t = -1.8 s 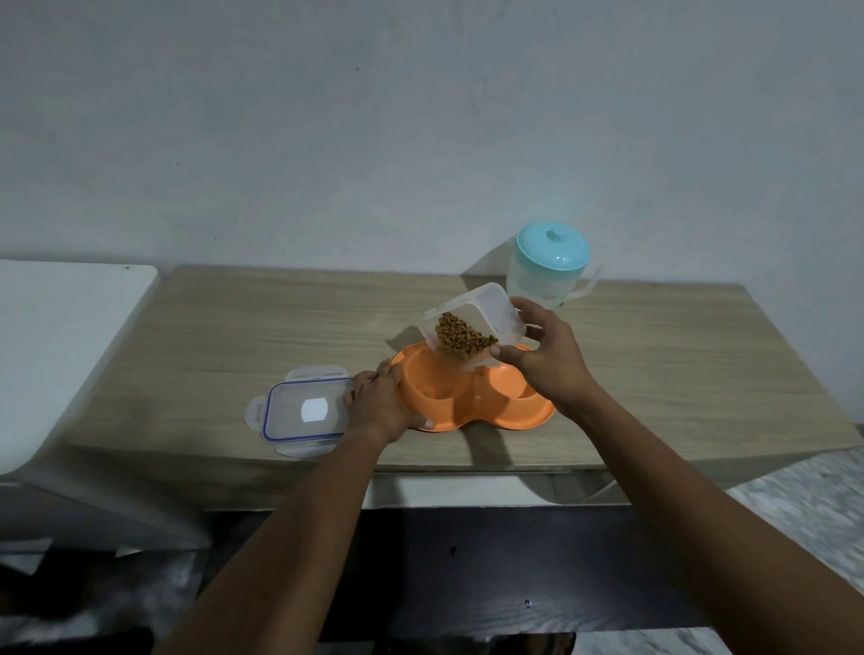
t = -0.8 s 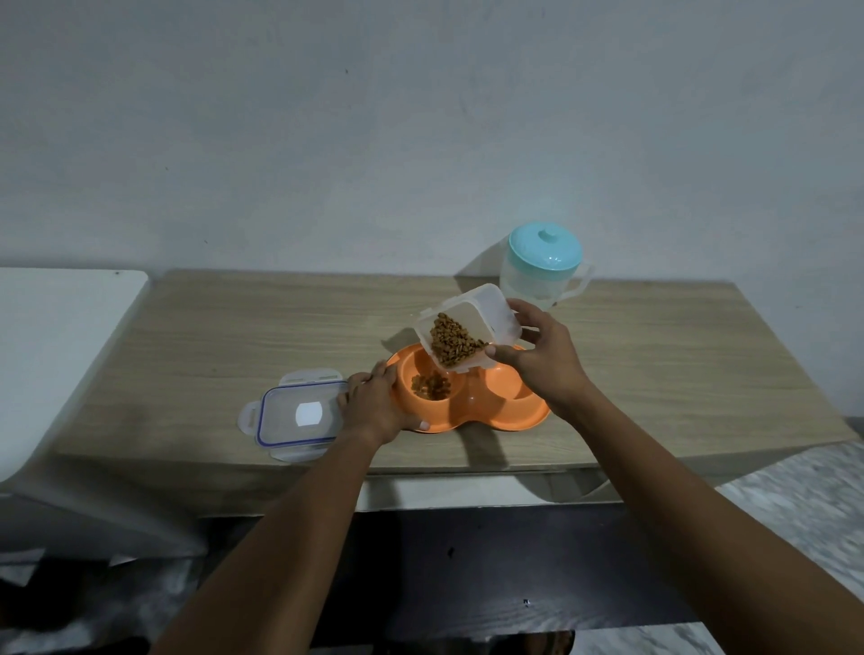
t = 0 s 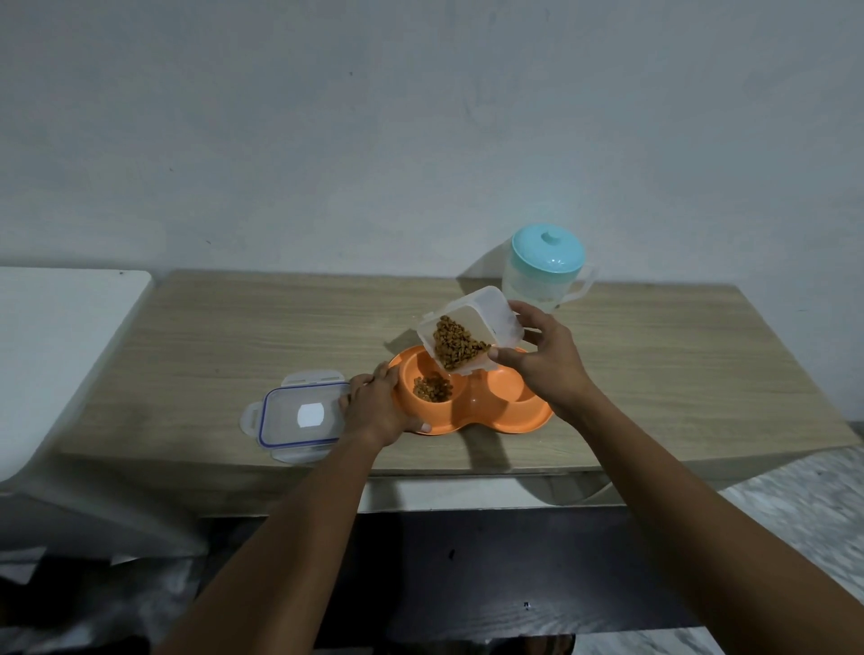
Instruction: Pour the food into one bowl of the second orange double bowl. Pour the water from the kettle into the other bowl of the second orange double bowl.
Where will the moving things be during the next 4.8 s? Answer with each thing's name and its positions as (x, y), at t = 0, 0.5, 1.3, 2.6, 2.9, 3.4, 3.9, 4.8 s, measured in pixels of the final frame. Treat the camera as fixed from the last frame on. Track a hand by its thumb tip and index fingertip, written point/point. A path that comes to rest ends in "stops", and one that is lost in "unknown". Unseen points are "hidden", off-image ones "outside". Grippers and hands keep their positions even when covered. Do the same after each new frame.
clear plastic food box: (470, 330) (467, 326) (474, 332) (442, 310) stops
clear pitcher with turquoise lid: (544, 269) (544, 269) (544, 269) (544, 269) (544, 269) (548, 269) (582, 297) (614, 350)
left hand: (433, 427)/(399, 363) (433, 429)/(402, 365) (434, 428)/(400, 364) (432, 425)/(398, 362) (458, 410)/(399, 344) (476, 406)/(426, 344) stops
right hand: (489, 353)/(506, 306) (487, 351)/(506, 303) (493, 354)/(511, 312) (480, 313)/(482, 313) (564, 292)/(561, 288) (577, 245)/(567, 273) (606, 265)/(599, 281) (600, 308)/(633, 338)

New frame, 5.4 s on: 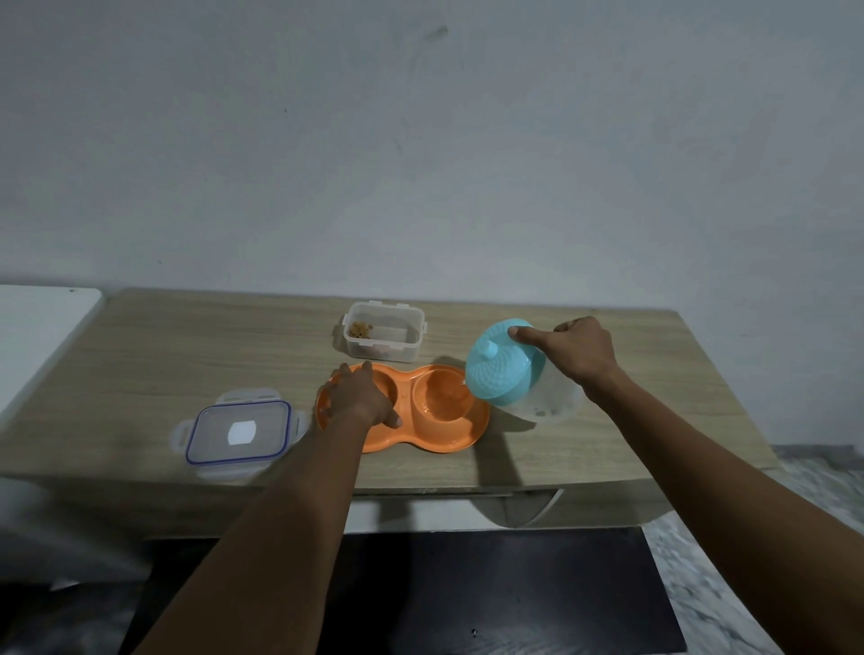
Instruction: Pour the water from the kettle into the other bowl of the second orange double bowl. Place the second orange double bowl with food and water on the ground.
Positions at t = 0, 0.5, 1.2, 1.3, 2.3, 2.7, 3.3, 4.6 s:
orange double pet bowl: (404, 406) (403, 408) (403, 406) (403, 407) (402, 410) (400, 410) (406, 412) outside
clear pitcher with turquoise lid: (522, 370) (526, 365) (529, 363) (529, 364) (486, 310) (476, 304) stops
left hand: (399, 424)/(362, 361) (399, 425)/(362, 361) (399, 426)/(361, 360) (399, 425)/(362, 361) (404, 426)/(364, 361) (407, 421)/(362, 362) (342, 397)/(343, 388) outside
right hand: (511, 329)/(549, 356) (515, 325)/(557, 348) (518, 321)/(567, 343) (519, 322)/(566, 344) (515, 277)/(520, 298) (511, 273)/(508, 303) (475, 399)/(474, 409) outside

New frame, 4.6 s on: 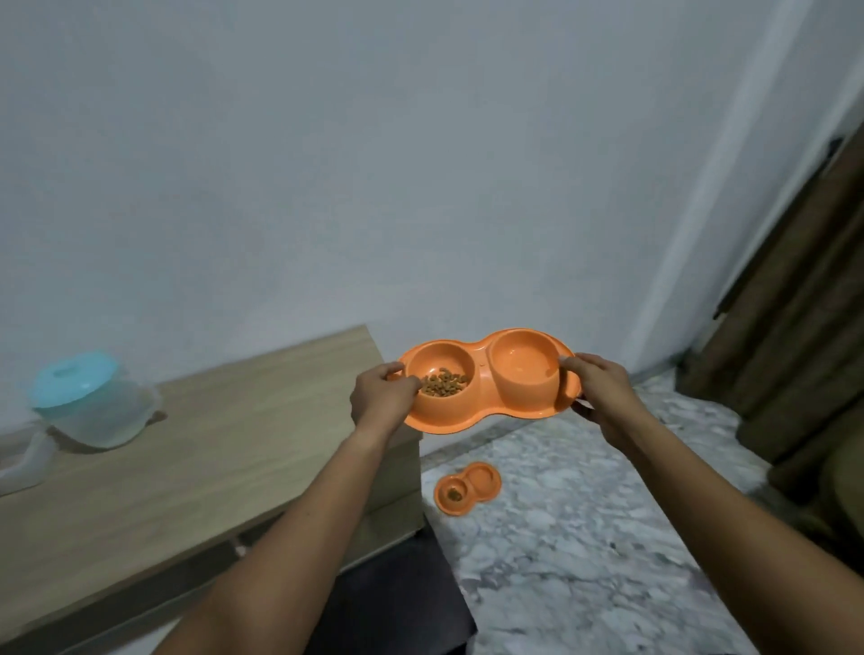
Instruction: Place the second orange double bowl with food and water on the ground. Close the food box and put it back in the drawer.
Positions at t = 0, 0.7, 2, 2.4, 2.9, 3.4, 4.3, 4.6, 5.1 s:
orange double pet bowl: (483, 380) (577, 374) (540, 460) (541, 463) (541, 463) (541, 463) hidden hidden hidden
left hand: (418, 376)/(405, 360) (553, 369)/(541, 364) (532, 455)/(516, 454) (537, 404)/(523, 400) (568, 322)/(557, 307) (558, 323)/(544, 298) outside outside outside
right hand: (561, 357)/(558, 358) (625, 358)/(622, 355) (561, 446)/(565, 444) (566, 402)/(568, 400) (600, 314)/(597, 311) (601, 296)/(592, 292) (13, 531)/(18, 516) outside outside

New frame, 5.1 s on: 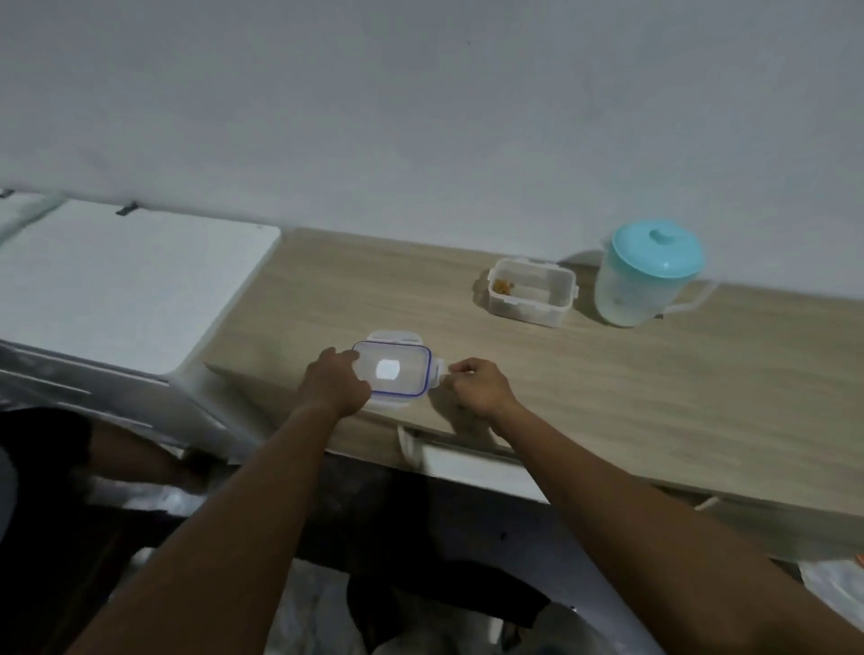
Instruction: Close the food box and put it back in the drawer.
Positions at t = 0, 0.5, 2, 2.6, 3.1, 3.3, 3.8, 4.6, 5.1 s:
clear plastic food box: (531, 290) (531, 290) (531, 290) (531, 290) (516, 309) (515, 312) (512, 311) (531, 344) (517, 414)
clear lid with blue seal: (390, 369) (419, 329) (523, 304) (520, 307) (518, 301) (517, 303) (514, 302) (533, 330) (522, 400)
left hand: (365, 386)/(353, 357) (361, 328)/(365, 324) (482, 299)/(479, 297) (478, 303)/(477, 308) (503, 317)/(485, 264) (491, 336)/(497, 262) (497, 334)/(487, 261) (514, 364)/(501, 334) (491, 452)/(480, 403)
right hand: (440, 378)/(446, 380) (463, 348)/(458, 350) (555, 316)/(571, 298) (551, 325)/(552, 312) (521, 326)/(558, 281) (530, 346)/(547, 273) (512, 344)/(555, 270) (548, 371)/(563, 335) (531, 461)/(558, 421)

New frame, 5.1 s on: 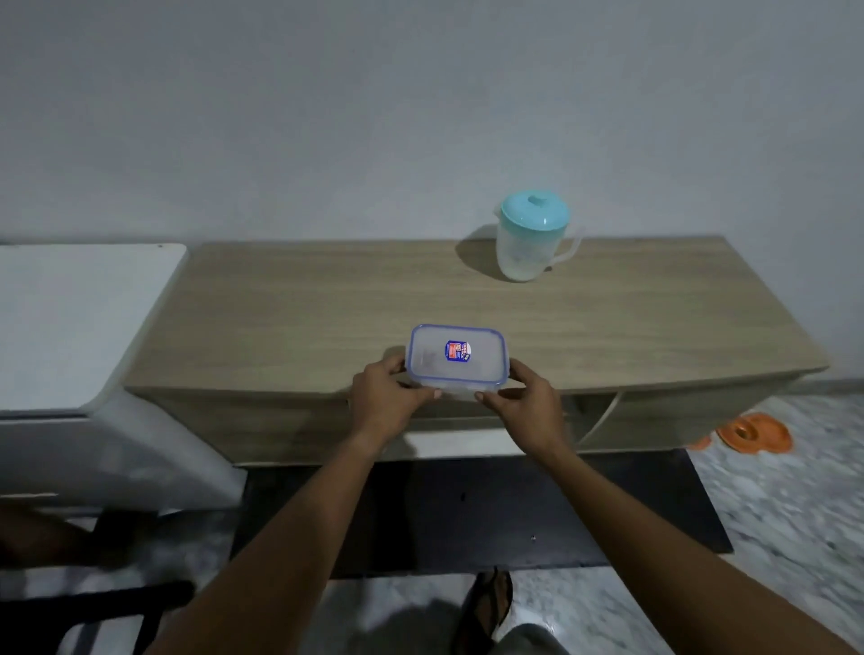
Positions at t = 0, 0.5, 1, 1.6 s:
clear plastic food box: (456, 366) (431, 466) (411, 427) (406, 422)
clear lid with blue seal: (458, 354) (430, 452) (410, 419) (405, 413)
left hand: (443, 398)/(424, 362) (418, 498)/(403, 465) (398, 442)/(392, 431) (397, 427)/(388, 435)
right hand: (476, 399)/(490, 362) (452, 490)/(460, 453) (427, 437)/(440, 426) (421, 427)/(433, 430)

